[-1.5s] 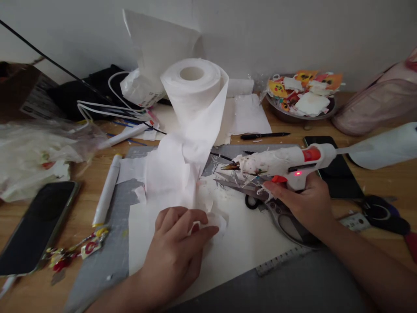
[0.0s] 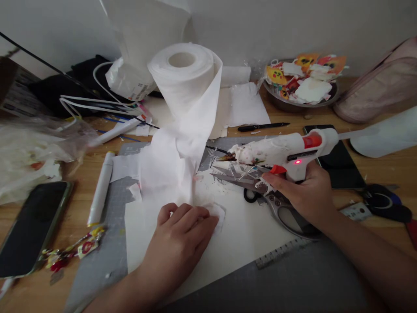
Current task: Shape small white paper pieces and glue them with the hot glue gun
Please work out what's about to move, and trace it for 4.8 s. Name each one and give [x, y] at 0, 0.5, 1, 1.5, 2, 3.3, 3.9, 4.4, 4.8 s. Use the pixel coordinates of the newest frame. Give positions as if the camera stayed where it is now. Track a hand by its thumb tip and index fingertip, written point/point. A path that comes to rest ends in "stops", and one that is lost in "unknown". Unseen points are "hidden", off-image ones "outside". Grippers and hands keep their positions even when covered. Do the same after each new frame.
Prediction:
left hand: [210, 224]/[217, 223] [206, 225]/[221, 223] [206, 227]/[220, 224] [209, 226]/[222, 224] [208, 227]/[221, 224] [203, 223]/[222, 212] [207, 223]/[220, 210] [205, 222]/[221, 212] [202, 223]/[220, 214]

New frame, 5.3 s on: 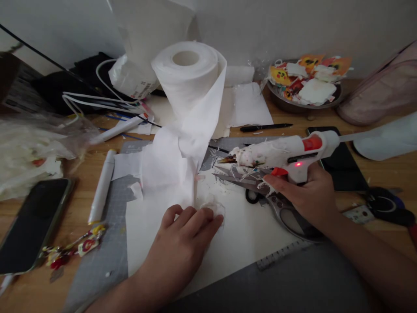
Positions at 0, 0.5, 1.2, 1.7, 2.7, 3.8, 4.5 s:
small white paper piece: [214, 211] [215, 215] [222, 213] [223, 215] [222, 218] stops
left hand: [205, 226]/[222, 220] [203, 224]/[216, 219] [214, 228]/[224, 216] [212, 238]/[227, 223] [204, 244]/[231, 226] [206, 247]/[231, 227] [220, 244]/[223, 233]

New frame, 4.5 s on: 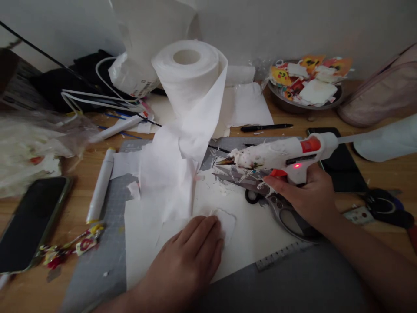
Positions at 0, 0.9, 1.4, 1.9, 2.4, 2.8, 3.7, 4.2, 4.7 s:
left hand: [219, 245]/[222, 233] [218, 246]/[222, 226] [220, 246]/[223, 232] [220, 248]/[223, 234] [220, 246]/[224, 236] [221, 247]/[229, 230] [226, 253]/[232, 233] [228, 254]/[234, 232] [230, 260]/[234, 230]

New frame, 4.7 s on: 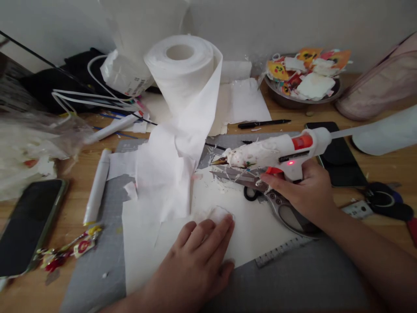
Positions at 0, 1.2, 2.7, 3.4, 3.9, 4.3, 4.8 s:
left hand: [230, 257]/[233, 227] [227, 252]/[235, 226] [225, 245]/[230, 225] [211, 241]/[226, 225] [214, 239]/[227, 222] [211, 241]/[225, 224] [210, 242]/[225, 223]

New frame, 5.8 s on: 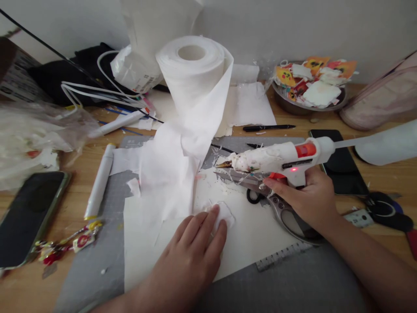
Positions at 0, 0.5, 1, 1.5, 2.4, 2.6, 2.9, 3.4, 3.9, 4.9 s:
white and red hot glue gun: [282, 157] [281, 159] [280, 159] [280, 158] [276, 168] [276, 168] [276, 168] [276, 168] [275, 169] [272, 171]
small white paper piece: [222, 215] [220, 214] [220, 215] [219, 216] [215, 216] [208, 226] [211, 213] [209, 210] [215, 214] [202, 202]
left hand: [214, 243]/[226, 225] [215, 240]/[223, 234] [216, 241]/[224, 235] [214, 241]/[220, 242] [204, 235]/[214, 248] [195, 226]/[203, 239] [194, 231]/[204, 243] [192, 226]/[202, 230] [195, 231]/[207, 246] [203, 205]/[196, 199]
right hand: [266, 178]/[283, 185] [265, 179]/[283, 186] [265, 179]/[283, 186] [265, 179]/[279, 184] [268, 181]/[274, 181] [268, 181]/[275, 183] [269, 181]/[277, 186] [268, 181]/[274, 181] [269, 182]/[278, 188] [267, 184]/[270, 183]

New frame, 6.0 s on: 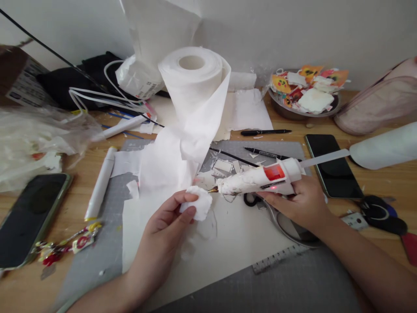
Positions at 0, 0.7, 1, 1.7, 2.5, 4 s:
right hand: [260, 191]/[263, 181] [261, 191]/[265, 185] [261, 189]/[268, 189] [260, 192]/[267, 189] [261, 190]/[266, 187] [261, 189]/[268, 189]

